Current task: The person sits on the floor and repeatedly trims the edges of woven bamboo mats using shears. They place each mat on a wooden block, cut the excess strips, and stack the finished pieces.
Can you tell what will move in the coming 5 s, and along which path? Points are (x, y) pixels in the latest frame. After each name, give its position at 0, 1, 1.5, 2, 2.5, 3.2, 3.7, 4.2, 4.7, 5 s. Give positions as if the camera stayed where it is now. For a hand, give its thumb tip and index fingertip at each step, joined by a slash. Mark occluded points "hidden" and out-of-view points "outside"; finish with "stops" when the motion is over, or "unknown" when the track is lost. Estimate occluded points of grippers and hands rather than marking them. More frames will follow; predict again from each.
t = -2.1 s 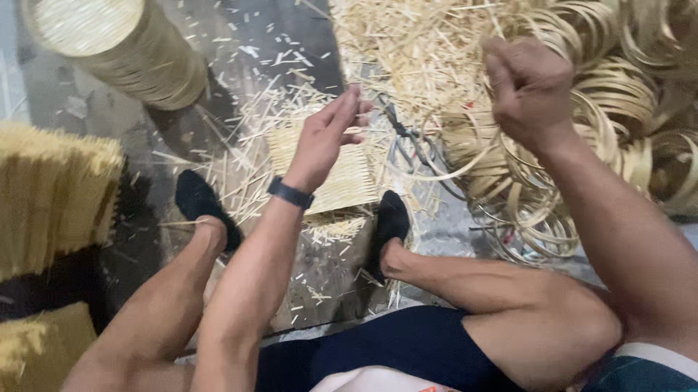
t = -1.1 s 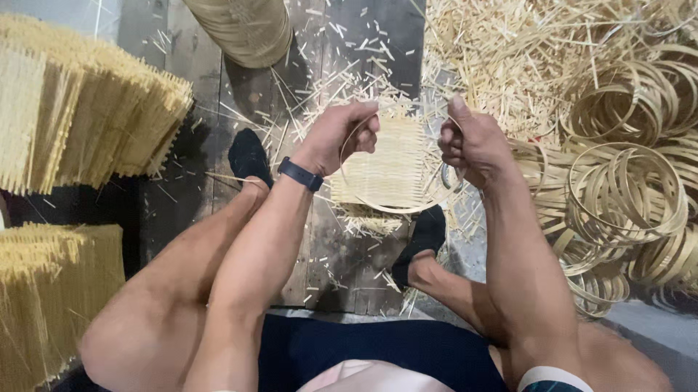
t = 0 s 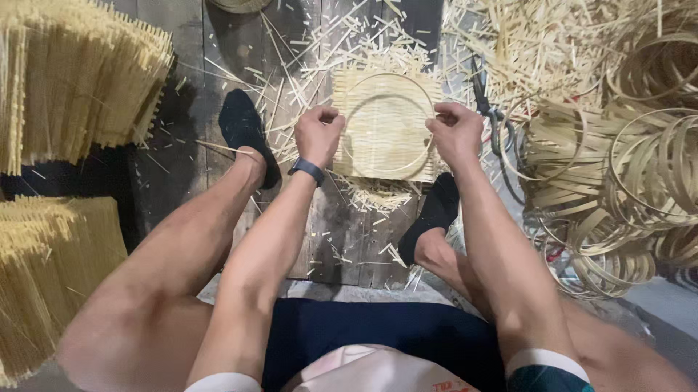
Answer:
woven bamboo mat: (386, 124) (386, 124) (386, 124) (384, 107) (380, 98) (382, 108) (372, 126) (423, 92) (394, 138) (390, 129)
thin bamboo hoop: (386, 126) (386, 127) (385, 129) (383, 127) (381, 118) (381, 124) (372, 134) (421, 91) hidden hidden
left hand: (341, 117)/(338, 115) (344, 127)/(338, 118) (343, 129)/(337, 125) (381, 83)/(379, 79) (380, 78)/(377, 79) (359, 87)/(343, 69) (338, 118)/(342, 120) (392, 112)/(390, 86) (342, 168)/(348, 160) (307, 128)/(311, 120)
right hand: (432, 120)/(438, 109) (430, 123)/(435, 121) (426, 126)/(432, 124) (355, 168)/(358, 129) (391, 97)/(397, 67) (367, 72)/(371, 84) (348, 88)/(372, 92) (548, 109)/(556, 103) (371, 171)/(378, 115) (371, 162)/(368, 112)

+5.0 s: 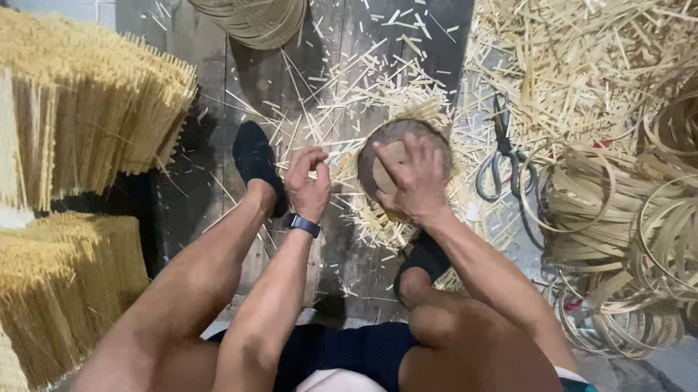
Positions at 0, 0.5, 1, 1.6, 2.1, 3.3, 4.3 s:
woven bamboo mat: (401, 169) (400, 169) (389, 162) stops
round wooden block: (404, 166) (402, 166) (390, 160) stops
metal shears: (504, 149) (499, 147) (493, 157) (493, 152) (489, 157) (443, 157) (451, 155)
thin bamboo hoop: (567, 189) (567, 189) (537, 184) (557, 166) (558, 212) stops
left hand: (320, 164)/(324, 157) (413, 187)/(384, 148) (413, 182)/(384, 133) (404, 187)/(385, 137) (405, 187)/(383, 138) (399, 193)/(400, 138) (398, 195)/(412, 145)
right hand: (382, 196)/(381, 149) (480, 163)/(495, 153) (489, 190)/(506, 179) (531, 139)/(518, 135) (479, 193)/(507, 174) (465, 173)/(476, 168) (462, 173)/(486, 162)

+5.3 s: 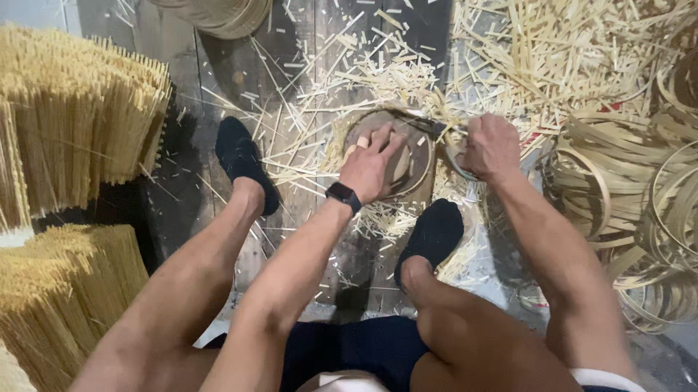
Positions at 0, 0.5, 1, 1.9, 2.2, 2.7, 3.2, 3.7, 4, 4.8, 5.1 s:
woven bamboo mat: (386, 152) (387, 152) hidden hidden hidden hidden hidden hidden hidden hidden (393, 165)
thin bamboo hoop: (388, 154) (388, 153) (388, 153) (388, 156) (387, 154) (397, 163) (392, 170) (394, 166) (395, 168) (392, 159) (397, 165)
round wooden block: (387, 152) (387, 152) (387, 152) (386, 155) (386, 153) (397, 163) (392, 170) (393, 166) (395, 168) (392, 156) (404, 164)
metal shears: (445, 131) (449, 135) (452, 135) (451, 137) (447, 136) (509, 105) stops
left hand: (383, 183)/(399, 134) (389, 183)/(390, 127) (404, 178)/(381, 126) (401, 187)/(401, 130) (397, 188)/(405, 134) (395, 153)/(373, 139) (396, 129)/(391, 126) (355, 160)/(347, 166) (357, 173)/(356, 177) (376, 192)/(375, 201) (383, 170)/(374, 149)
right hand: (464, 144)/(478, 130) (472, 150)/(489, 144) (471, 145)/(492, 138) (477, 152)/(491, 149) (459, 157)/(484, 144) (489, 141)/(517, 130) (428, 155)/(432, 153) (432, 176)/(433, 177) (434, 177)/(435, 180) (420, 184)/(427, 183) (390, 183)/(427, 143)

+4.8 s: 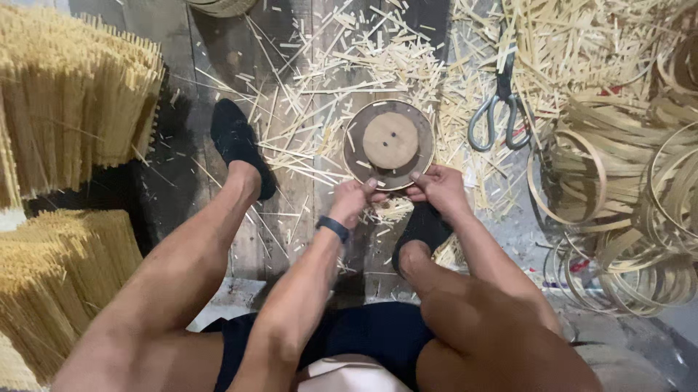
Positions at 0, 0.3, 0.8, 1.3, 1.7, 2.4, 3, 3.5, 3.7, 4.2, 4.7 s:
woven bamboo mat: hidden (389, 146) (367, 135) (360, 116) outside outside outside outside (284, 36) (381, 126) (388, 122)
thin bamboo hoop: (389, 145) (392, 146) (367, 134) (360, 116) outside outside outside stops
round wooden block: (389, 143) (400, 145) (472, 147) (463, 156) (405, 136) (410, 133) (387, 119) (387, 120) (387, 120) hidden hidden
woven bamboo mat: hidden hidden hidden hidden outside outside outside outside outside (389, 125) (389, 123)
left hand: (373, 179)/(372, 189) (378, 147)/(369, 129) (324, 105)/(328, 123) (378, 165)/(384, 144) outside outside (17, 62)/outside outside outside (371, 186)/(382, 169) (340, 136)/(332, 134)
right hand: (417, 170)/(424, 170) (387, 166)/(423, 126) (499, 158)/(480, 133) (490, 160)/(468, 143) (441, 151)/(424, 148) (447, 146)/(423, 155) (404, 149)/(386, 168) (399, 169)/(388, 181) (405, 166)/(393, 178) (441, 134)/(442, 138) (428, 134)/(435, 129)

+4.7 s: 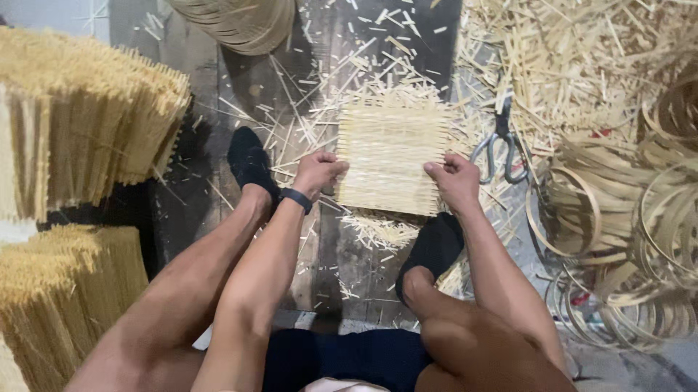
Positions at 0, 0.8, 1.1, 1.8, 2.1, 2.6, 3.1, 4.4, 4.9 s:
woven bamboo mat: (393, 156) outside outside hidden hidden hidden hidden hidden hidden
thin bamboo hoop: (563, 213) (552, 209) (514, 216) (446, 303) (446, 306) (425, 183) (403, 180) (406, 155) (406, 156)
left hand: (346, 165)/(339, 162) (322, 144)/(308, 132) (448, 165)/(455, 167) (413, 166)/(415, 234) (388, 168)/(414, 231) (354, 143)/(376, 161) (338, 122)/(340, 153) (362, 153)/(356, 151) (363, 156)/(356, 153)
right hand: (428, 167)/(434, 163) (593, 198)/(597, 206) (613, 199)/(615, 212) (406, 248)/(414, 232) (396, 246)/(396, 231) (525, 152)/(489, 166) (479, 150)/(463, 188) (450, 160)/(457, 153) (448, 160)/(456, 155)

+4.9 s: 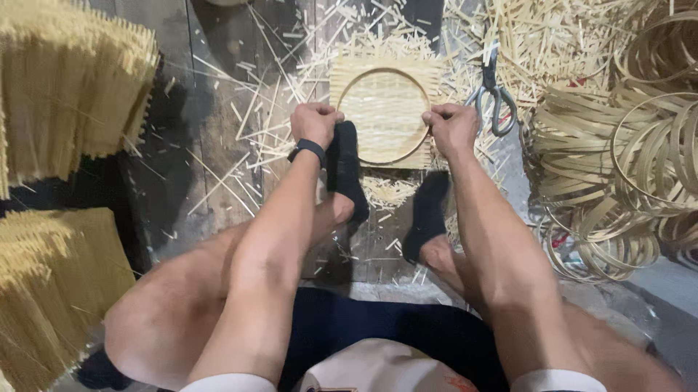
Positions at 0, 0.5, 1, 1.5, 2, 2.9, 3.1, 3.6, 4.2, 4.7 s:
metal shears: (490, 85) (490, 85) (490, 85) (490, 85) (490, 85) (490, 85) (490, 85) (490, 85) (490, 85) (476, 106)
woven bamboo mat: (383, 112) (383, 112) (380, 101) (379, 98) (374, 119) (368, 122) (379, 105) (372, 145) (377, 141) (380, 132)
thin bamboo hoop: (383, 115) (375, 119) (381, 114) (381, 113) (375, 131) (367, 129) (379, 103) hidden hidden hidden
left hand: (339, 116)/(331, 114) (336, 104)/(328, 96) (371, 70)/(371, 67) (371, 66)/(371, 64) (367, 83)/(362, 90) (335, 107)/(335, 106) (359, 90)/(348, 64) (342, 182)/(348, 173) (307, 129)/(308, 120) (388, 169)/(384, 113)
right hand: (426, 115)/(434, 110) (386, 136)/(406, 90) (356, 164)/(356, 128) (355, 157)/(353, 123) (387, 78)/(392, 97) (381, 51)/(384, 46) (515, 71)/(527, 66) (382, 167)/(396, 114) (360, 162)/(357, 121) (467, 144)/(486, 131)

